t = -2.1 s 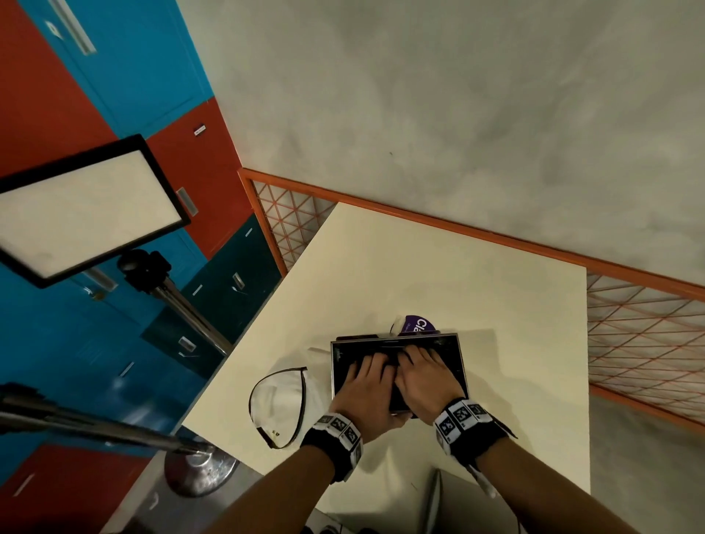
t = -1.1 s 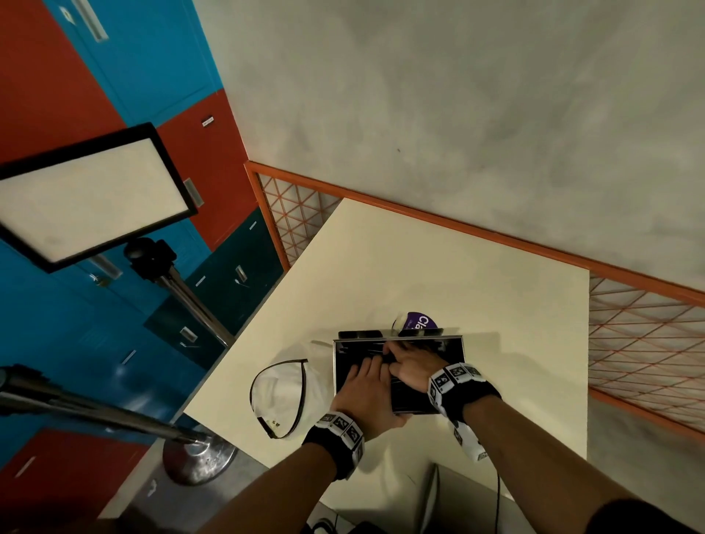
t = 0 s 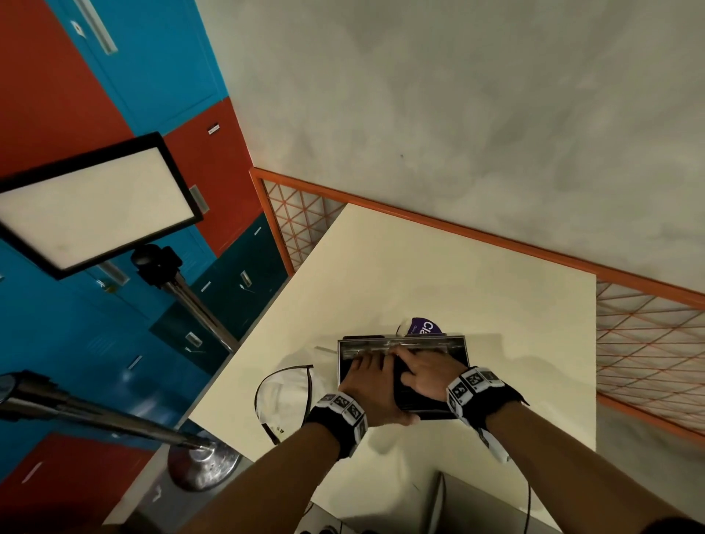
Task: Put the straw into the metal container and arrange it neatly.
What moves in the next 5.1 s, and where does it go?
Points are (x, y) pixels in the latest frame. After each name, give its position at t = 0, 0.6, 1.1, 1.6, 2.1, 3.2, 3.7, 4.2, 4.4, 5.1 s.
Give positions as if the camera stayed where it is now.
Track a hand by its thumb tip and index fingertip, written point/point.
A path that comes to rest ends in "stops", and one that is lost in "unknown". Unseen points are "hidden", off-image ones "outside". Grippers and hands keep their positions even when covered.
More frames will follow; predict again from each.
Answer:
bunch of black straws: (403, 383) (404, 379) (405, 377) (404, 370) (405, 364) (403, 379) (402, 384) (403, 385) (404, 387) (404, 395)
single black straw: hidden hidden hidden (456, 325) (413, 343) hidden hidden hidden hidden hidden
left hand: (417, 420)/(392, 356) (416, 414)/(395, 358) (414, 415)/(398, 357) (413, 404)/(396, 351) (413, 399)/(399, 342) (409, 416)/(393, 371) (411, 418)/(396, 377) (410, 426)/(391, 353) (408, 424)/(392, 357) (399, 430)/(392, 382)
right hand: (401, 374)/(392, 348) (438, 359)/(438, 358) (450, 350)/(431, 345) (496, 301)/(478, 304) (448, 337)/(430, 340) (400, 363)/(396, 345) (399, 366)/(394, 351) (394, 398)/(395, 360) (409, 431)/(399, 362) (410, 432)/(402, 380)

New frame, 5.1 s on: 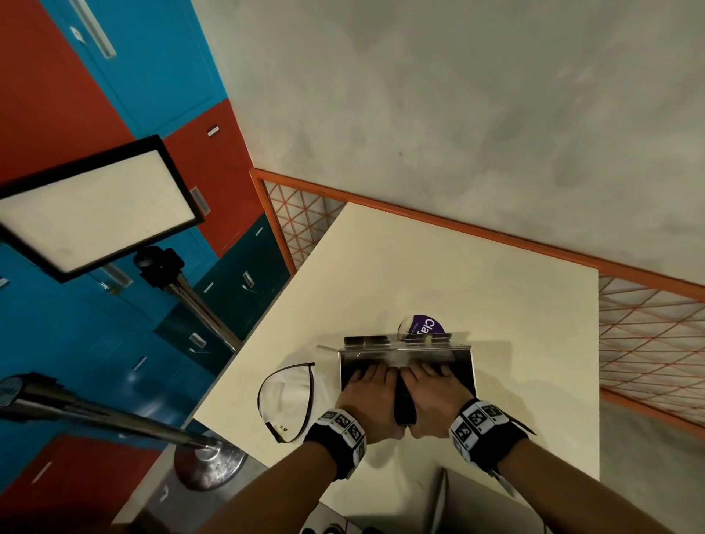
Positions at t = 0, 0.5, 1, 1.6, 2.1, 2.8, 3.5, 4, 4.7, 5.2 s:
bunch of black straws: (405, 392) (406, 390) (406, 387) (407, 383) stops
right hand: (412, 429)/(404, 377) (412, 424)/(403, 376) (414, 424)/(408, 389) (410, 422)/(403, 377) (413, 421)/(407, 383) (413, 418)/(404, 375) (411, 415)/(402, 371) (420, 430)/(412, 396) stops

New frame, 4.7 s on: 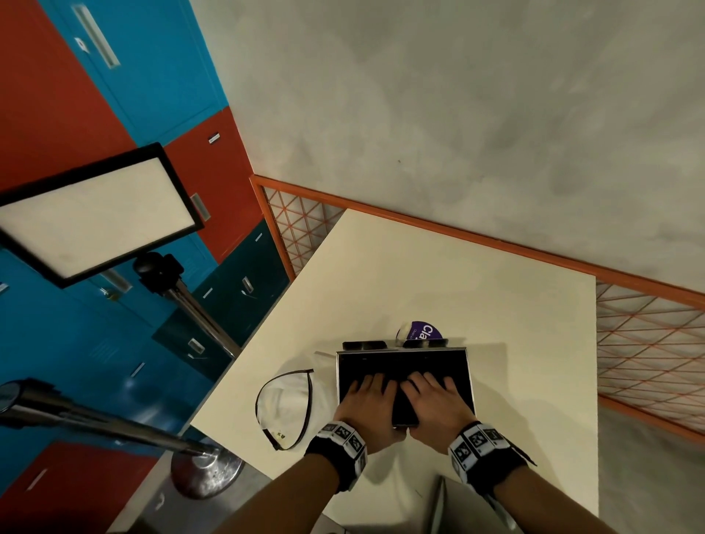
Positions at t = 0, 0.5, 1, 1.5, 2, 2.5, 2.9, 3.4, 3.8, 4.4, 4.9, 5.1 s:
left hand: (406, 430)/(395, 387) (403, 427)/(393, 389) (402, 429)/(396, 386) (403, 422)/(392, 383) (402, 429)/(392, 401) (403, 426)/(395, 384) (402, 427)/(393, 390) (403, 423)/(393, 397) (403, 421)/(399, 383) stops

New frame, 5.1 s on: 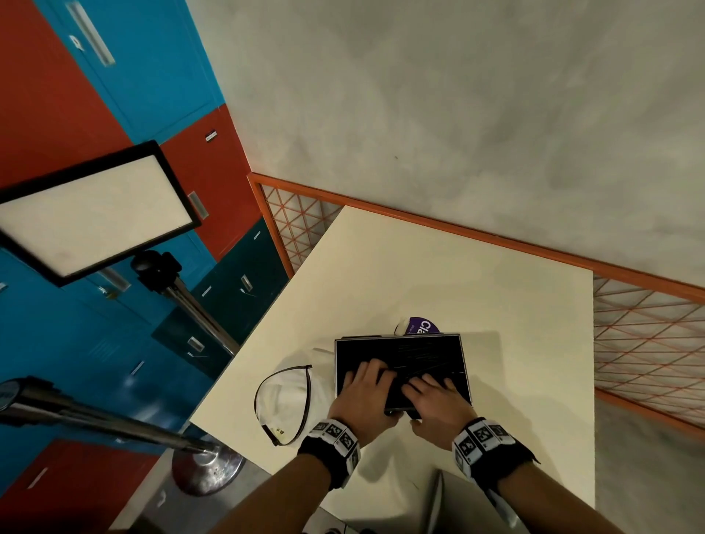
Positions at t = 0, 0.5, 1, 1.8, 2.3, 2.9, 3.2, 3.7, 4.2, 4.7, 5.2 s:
left hand: (400, 413)/(394, 380) (392, 410)/(387, 389) (393, 409)/(387, 381) (389, 409)/(386, 395) (386, 416)/(385, 393) (388, 417)/(385, 393) (388, 419)/(384, 395) (387, 414)/(381, 401) (387, 417)/(380, 402) (386, 417)/(381, 402) (388, 412)/(380, 397)
right hand: (412, 419)/(404, 391) (410, 409)/(398, 371) (417, 415)/(410, 394) (414, 409)/(400, 378) (410, 431)/(399, 404) (413, 422)/(400, 397) (416, 429)/(402, 404) (411, 426)/(398, 402) (410, 426)/(403, 409) (403, 422)/(403, 412) (406, 415)/(397, 396)

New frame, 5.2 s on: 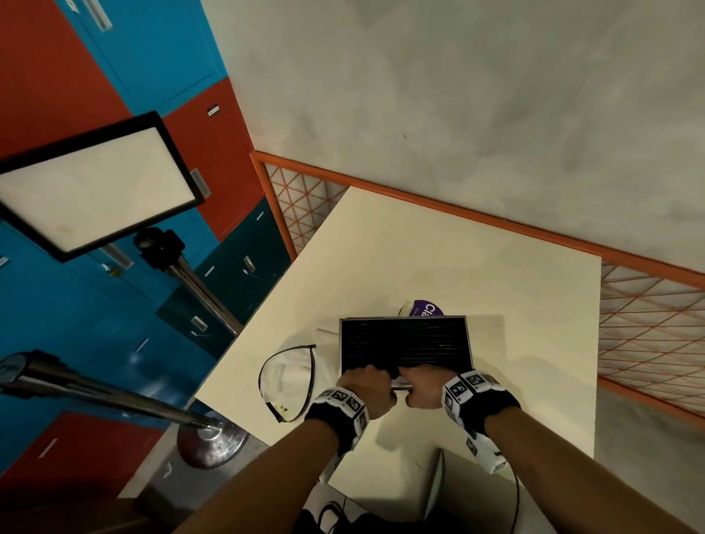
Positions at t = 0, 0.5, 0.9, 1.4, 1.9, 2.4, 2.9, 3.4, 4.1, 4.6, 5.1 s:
rectangular metal container: (405, 355) (403, 343) (404, 343) (404, 343) (404, 343) (404, 343) (404, 344) (405, 335) (392, 324) (405, 344) (407, 346)
bunch of black straws: (405, 349) (404, 335) (404, 335) (403, 335) (405, 335) (404, 335) (404, 335) (406, 331) (388, 322) (405, 342) (408, 344)
left hand: (392, 392)/(384, 377) (393, 381)/(386, 368) (406, 377)/(399, 320) (397, 378)/(393, 343) (395, 377)/(388, 355) (410, 358)/(399, 327) (354, 323)/(343, 312) (342, 333)/(339, 326) (336, 346)/(331, 338) (342, 349)/(341, 338) (350, 349)/(347, 342)
right hand: (409, 396)/(401, 377) (411, 374)/(410, 372) (396, 373)/(401, 314) (413, 383)/(408, 347) (401, 386)/(403, 359) (424, 327)/(433, 324) (463, 321)/(473, 322) (474, 339)/(475, 339) (461, 310)/(459, 302) (467, 337)/(473, 339) (397, 354)/(402, 356)

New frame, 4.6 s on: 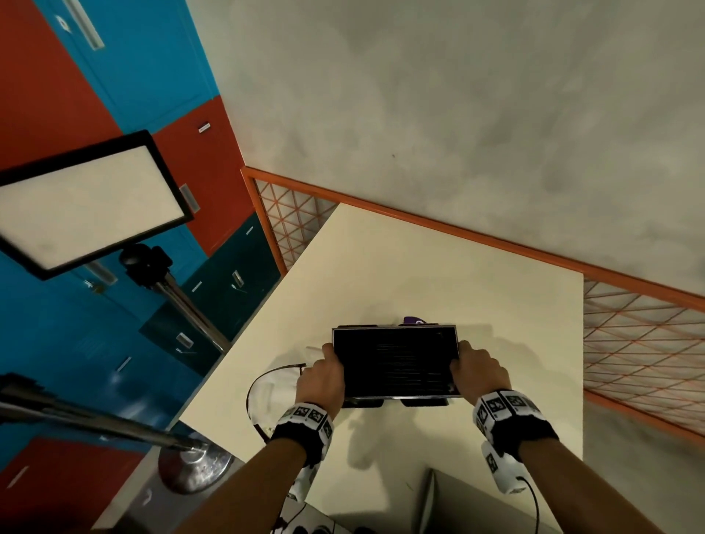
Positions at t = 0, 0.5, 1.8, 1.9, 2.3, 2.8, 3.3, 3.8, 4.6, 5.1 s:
left hand: (333, 368)/(331, 358) (340, 368)/(337, 361) (338, 366)/(335, 361) (338, 367)/(335, 361) (340, 362)/(334, 362) (340, 360)/(335, 359) (340, 351)/(333, 354) stops
right hand: (456, 355)/(462, 357) (388, 374)/(393, 375) (421, 341)/(433, 343) (421, 344)/(429, 344) (421, 343)/(433, 345) (418, 357)/(440, 346) (364, 359)/(372, 337) (370, 352)/(384, 336) (368, 359)/(377, 344) (364, 405)/(369, 388)

